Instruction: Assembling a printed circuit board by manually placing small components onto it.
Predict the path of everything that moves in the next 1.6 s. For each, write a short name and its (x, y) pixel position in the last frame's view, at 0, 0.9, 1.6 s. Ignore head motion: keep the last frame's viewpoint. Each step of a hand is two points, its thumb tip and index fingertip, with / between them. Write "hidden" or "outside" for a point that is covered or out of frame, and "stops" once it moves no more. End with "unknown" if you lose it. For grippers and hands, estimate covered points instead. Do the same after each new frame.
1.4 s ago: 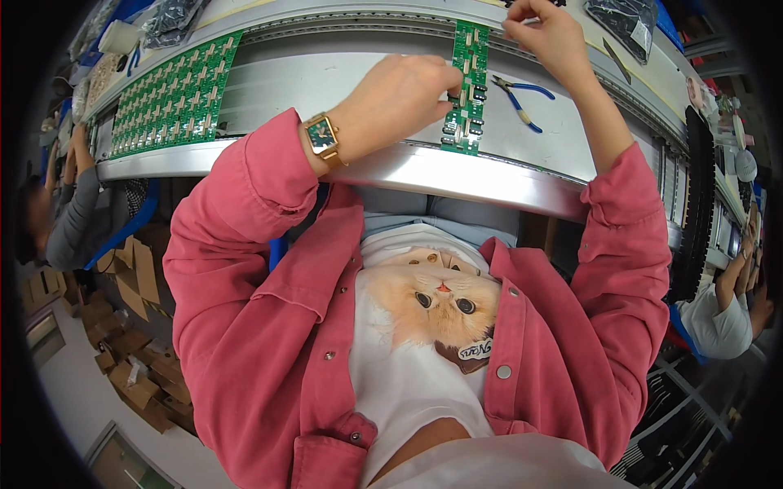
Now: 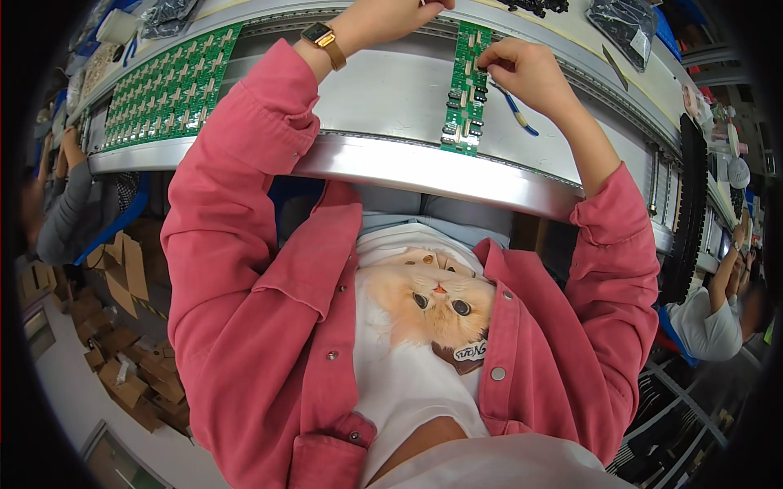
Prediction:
small black capacitor: (481, 67) (498, 64) (498, 64)
small black capacitor: (423, 2) (478, 63) (469, 58)
small black capacitor: hidden (525, 7) outside
left hand: (425, 12)/(434, 8) (473, 57)/(474, 54) (443, 1)/outside
right hand: (494, 68)/(483, 64) (532, 16)/(533, 19) (513, 8)/(510, 7)

